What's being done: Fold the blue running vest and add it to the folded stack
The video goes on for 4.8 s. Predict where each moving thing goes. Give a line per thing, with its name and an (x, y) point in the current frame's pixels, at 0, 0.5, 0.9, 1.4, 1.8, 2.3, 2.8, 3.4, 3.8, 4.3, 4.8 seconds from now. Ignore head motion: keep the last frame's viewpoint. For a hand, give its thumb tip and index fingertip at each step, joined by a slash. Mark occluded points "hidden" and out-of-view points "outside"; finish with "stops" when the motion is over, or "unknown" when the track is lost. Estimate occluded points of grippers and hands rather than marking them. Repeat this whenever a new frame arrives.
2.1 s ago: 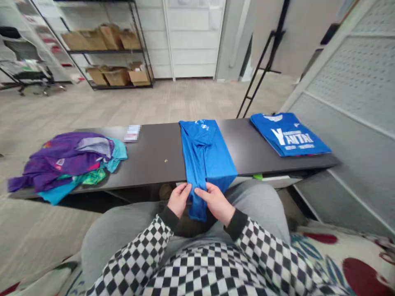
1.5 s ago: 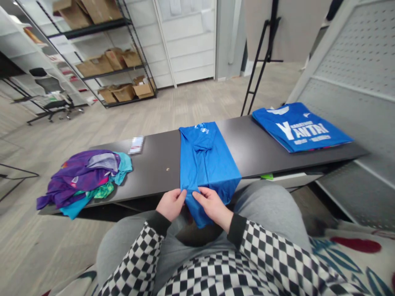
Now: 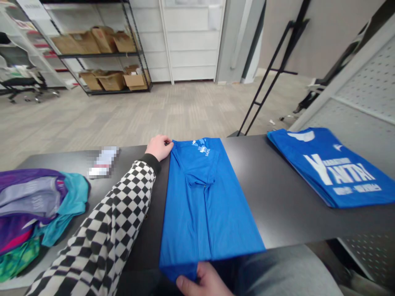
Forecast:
left hand: (173, 143)/(171, 144) (175, 147)/(174, 143) (173, 144)/(175, 145) (183, 146)/(184, 140) (203, 167)/(198, 150) (197, 159)/(194, 146) (185, 151)/(187, 147) (179, 150)/(183, 143) (178, 149)/(182, 143) stops
right hand: (175, 281)/(178, 286) outside unknown

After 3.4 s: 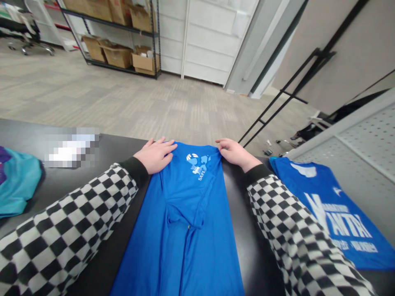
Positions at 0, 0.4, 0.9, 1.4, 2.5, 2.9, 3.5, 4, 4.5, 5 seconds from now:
left hand: (172, 154)/(177, 146) (170, 152)/(177, 146) (170, 151)/(177, 145) (170, 149)/(176, 144) (197, 189)/(203, 176) (196, 188)/(204, 175) (196, 188)/(204, 175) (196, 189)/(204, 174) (195, 188)/(203, 175) (193, 187)/(202, 174)
right hand: (221, 151)/(221, 154) (223, 151)/(220, 153) (213, 151)/(217, 157) (215, 150)/(222, 154) (233, 275)/(229, 275) (236, 271)/(237, 276) (239, 281)/(240, 283) (257, 278)/(256, 275) outside outside

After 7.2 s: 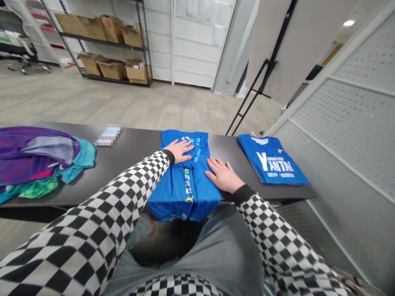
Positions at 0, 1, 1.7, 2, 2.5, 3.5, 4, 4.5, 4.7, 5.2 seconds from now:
blue Yantai Marathon running vest: (186, 177) (186, 176) (186, 176) (186, 176) (187, 180) (186, 180) (185, 191) (186, 222) (185, 195) (188, 172)
left hand: (192, 157)/(194, 146) (192, 156)/(193, 145) (174, 147)/(177, 142) (139, 224)/(139, 223) (160, 212)/(153, 208) (163, 219)/(160, 214) unknown
right hand: (206, 172)/(206, 160) (208, 150)/(209, 145) (217, 150)/(212, 145) (233, 195)/(230, 193) (211, 206)/(215, 203) (201, 218)/(199, 212) (194, 235)/(196, 236) (257, 277)/(245, 255) (240, 229)/(236, 220) (232, 154)/(223, 155)

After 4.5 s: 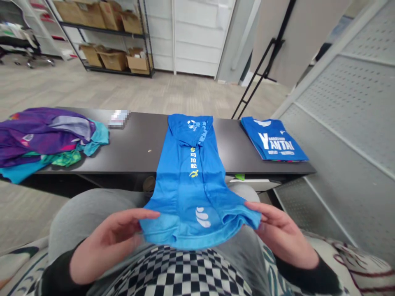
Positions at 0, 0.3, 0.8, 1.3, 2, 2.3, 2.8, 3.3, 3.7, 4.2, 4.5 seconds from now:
blue Yantai Marathon running vest: (193, 174) (191, 157) (193, 143) (192, 148) (192, 149) (192, 149) (192, 149) (191, 138) (189, 150) (190, 208) (187, 181)
left hand: (147, 228)/(154, 214) (145, 187)/(160, 183) (167, 127)/(169, 128) (179, 111)/(177, 109) (186, 125)/(184, 116) (185, 125)/(181, 116) (183, 123)/(178, 115) (171, 170)/(175, 154) (156, 175)/(166, 173) (132, 189)/(136, 195) (158, 145)/(158, 152)
right hand: (252, 216)/(242, 204) (238, 186)/(236, 180) (233, 126)/(225, 130) (208, 115)/(208, 116) (198, 122)/(199, 117) (198, 124)/(202, 117) (197, 124)/(201, 117) (210, 175)/(206, 155) (226, 175)/(216, 173) (250, 196)/(244, 191) (219, 150)/(218, 153)

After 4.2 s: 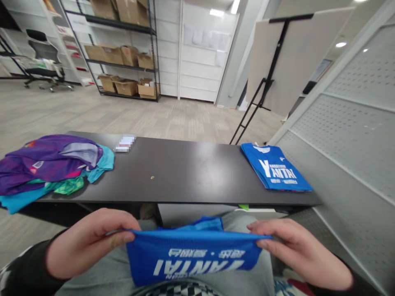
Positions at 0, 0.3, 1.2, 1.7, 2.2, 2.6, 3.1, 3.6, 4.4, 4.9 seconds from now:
blue Yantai Marathon running vest: (194, 257) (189, 213) (192, 179) (189, 176) (186, 176) (186, 170) (175, 168) (184, 167) (186, 173) (189, 175)
left hand: (134, 229)/(136, 235) (162, 174)/(161, 179) (172, 144)/(168, 146) (184, 146)/(184, 140) (181, 150)/(180, 143) (189, 159)/(194, 149) (177, 156)/(166, 148) (161, 180)/(157, 166) (168, 193)/(170, 182) (155, 200)/(163, 182)
right hand: (257, 239)/(251, 232) (221, 179)/(220, 182) (210, 147)/(211, 148) (207, 142)/(206, 140) (209, 144)/(211, 139) (211, 139)/(211, 136) (210, 141)/(209, 137) (212, 143)/(209, 140) (215, 169)/(214, 171) (187, 223)/(187, 189)

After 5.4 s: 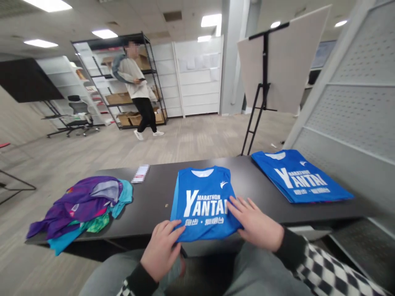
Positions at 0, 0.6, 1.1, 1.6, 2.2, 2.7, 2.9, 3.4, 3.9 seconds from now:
blue Yantai Marathon running vest: (204, 203) (207, 201) (209, 215) (242, 216) (300, 135) (294, 176) (294, 178) (300, 182) (299, 180)
left hand: (174, 242)/(185, 229) (178, 233)/(190, 224) (179, 251)/(186, 241) (210, 163)/(205, 163) (292, 143)/(287, 147) (285, 197)/(289, 195) (292, 204)/(298, 202) (287, 222)/(294, 218) (185, 228)/(191, 221)
right hand: (242, 236)/(222, 207) (242, 227)/(229, 219) (272, 233)/(263, 229) (331, 174)/(320, 175) (376, 126)/(365, 128) (353, 198)/(342, 195) (357, 197)/(346, 195) (365, 208)/(352, 192) (290, 293)/(272, 268)

